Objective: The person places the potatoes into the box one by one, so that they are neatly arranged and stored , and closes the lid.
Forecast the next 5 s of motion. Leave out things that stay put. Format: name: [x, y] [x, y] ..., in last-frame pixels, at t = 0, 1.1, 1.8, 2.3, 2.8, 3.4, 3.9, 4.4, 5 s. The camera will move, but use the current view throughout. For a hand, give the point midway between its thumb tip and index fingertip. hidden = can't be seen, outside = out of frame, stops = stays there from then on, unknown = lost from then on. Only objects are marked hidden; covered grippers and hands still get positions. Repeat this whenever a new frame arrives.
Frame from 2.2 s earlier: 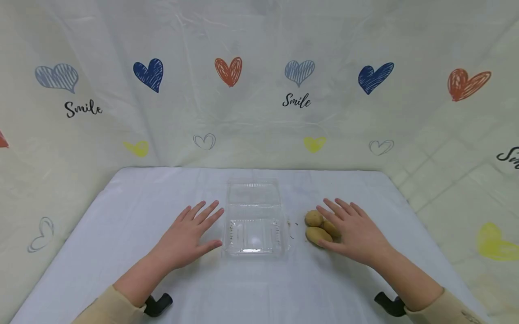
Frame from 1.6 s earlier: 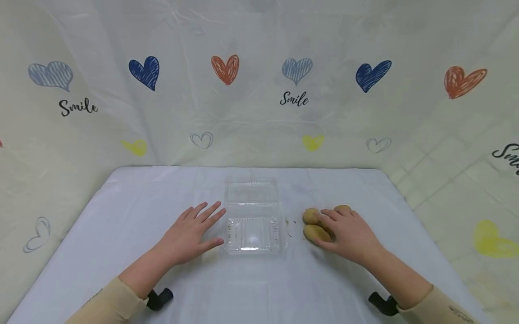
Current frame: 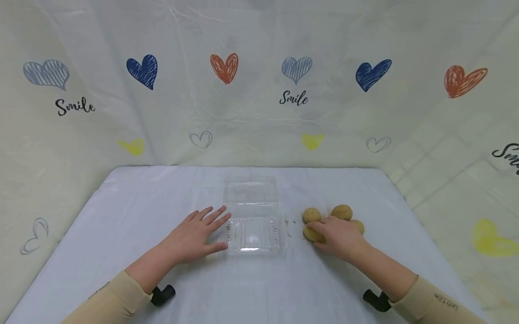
long oval potato: [315, 233] [296, 217] [262, 234] [262, 237] [260, 237] [241, 241] stops
right hand: [320, 238] [299, 220] [264, 237] [269, 240] [268, 237] [249, 242] [249, 241] [257, 230] [294, 218]

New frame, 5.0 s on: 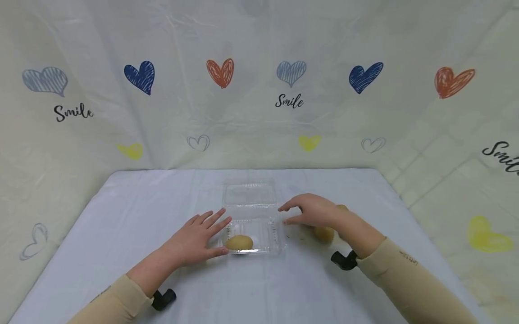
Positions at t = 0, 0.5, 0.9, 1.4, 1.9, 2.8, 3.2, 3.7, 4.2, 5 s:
small round potato: [310, 216] [310, 216] [309, 217] [308, 218] [307, 212] [269, 215] [259, 226] [255, 227] [254, 226] [239, 226]
right hand: [291, 219] [313, 213] [314, 217] [313, 218] [311, 212] [273, 219] [263, 230] [261, 229] [263, 227] [247, 227]

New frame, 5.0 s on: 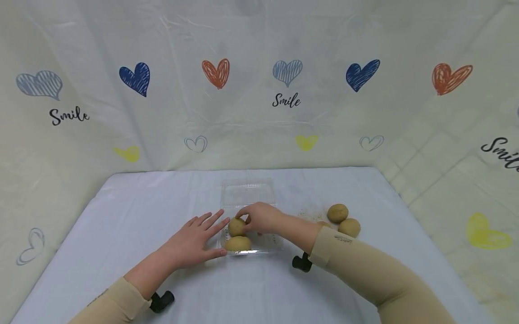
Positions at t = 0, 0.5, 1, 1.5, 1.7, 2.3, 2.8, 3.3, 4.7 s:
round brown potato: [322, 224] [322, 224] [322, 224] [322, 224] [322, 224] [322, 224] [323, 232] [323, 231] [280, 215]
right hand: [245, 228] [244, 228] [251, 222] [268, 215] [282, 215] [320, 221] [328, 228] [326, 234] [284, 217]

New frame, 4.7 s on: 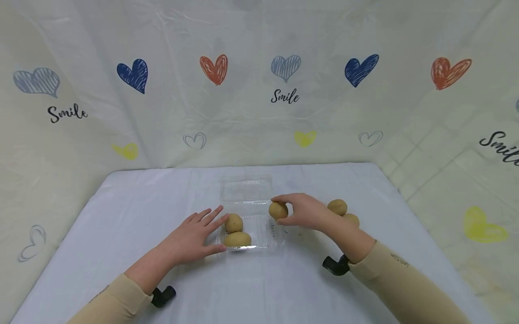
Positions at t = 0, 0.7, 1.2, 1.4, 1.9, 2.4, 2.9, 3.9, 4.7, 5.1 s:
round brown potato: [278, 211] [257, 220] [252, 224] stops
right hand: [282, 213] [259, 223] [255, 226] [256, 225] [257, 224] [257, 224] [262, 217] [310, 206] [340, 204] [340, 207]

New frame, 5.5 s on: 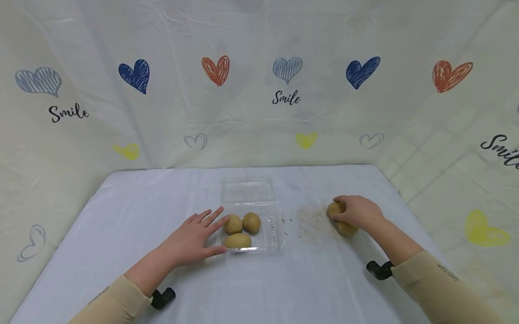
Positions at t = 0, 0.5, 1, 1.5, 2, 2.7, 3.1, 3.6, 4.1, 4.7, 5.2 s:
round darker potato: [336, 211] [332, 206] [317, 205] [285, 209] [270, 216] stops
right hand: [340, 210] [336, 205] [322, 206] [289, 210] [275, 218] [274, 222] [274, 222] [274, 221] [276, 217] [288, 209] [312, 210]

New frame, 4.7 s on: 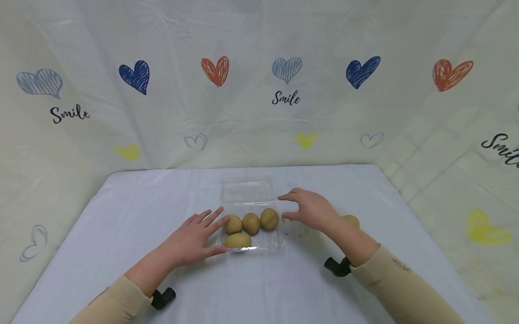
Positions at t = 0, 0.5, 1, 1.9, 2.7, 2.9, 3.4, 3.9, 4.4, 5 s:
plump tan potato: [350, 222] [350, 222] [350, 222] [347, 226] [341, 223] [334, 221] [308, 218] [275, 225] [267, 235] [263, 239]
right hand: [287, 209] [312, 209] [345, 215] [351, 225] [344, 224] [338, 223] [312, 220] [280, 229] [271, 238] [269, 238]

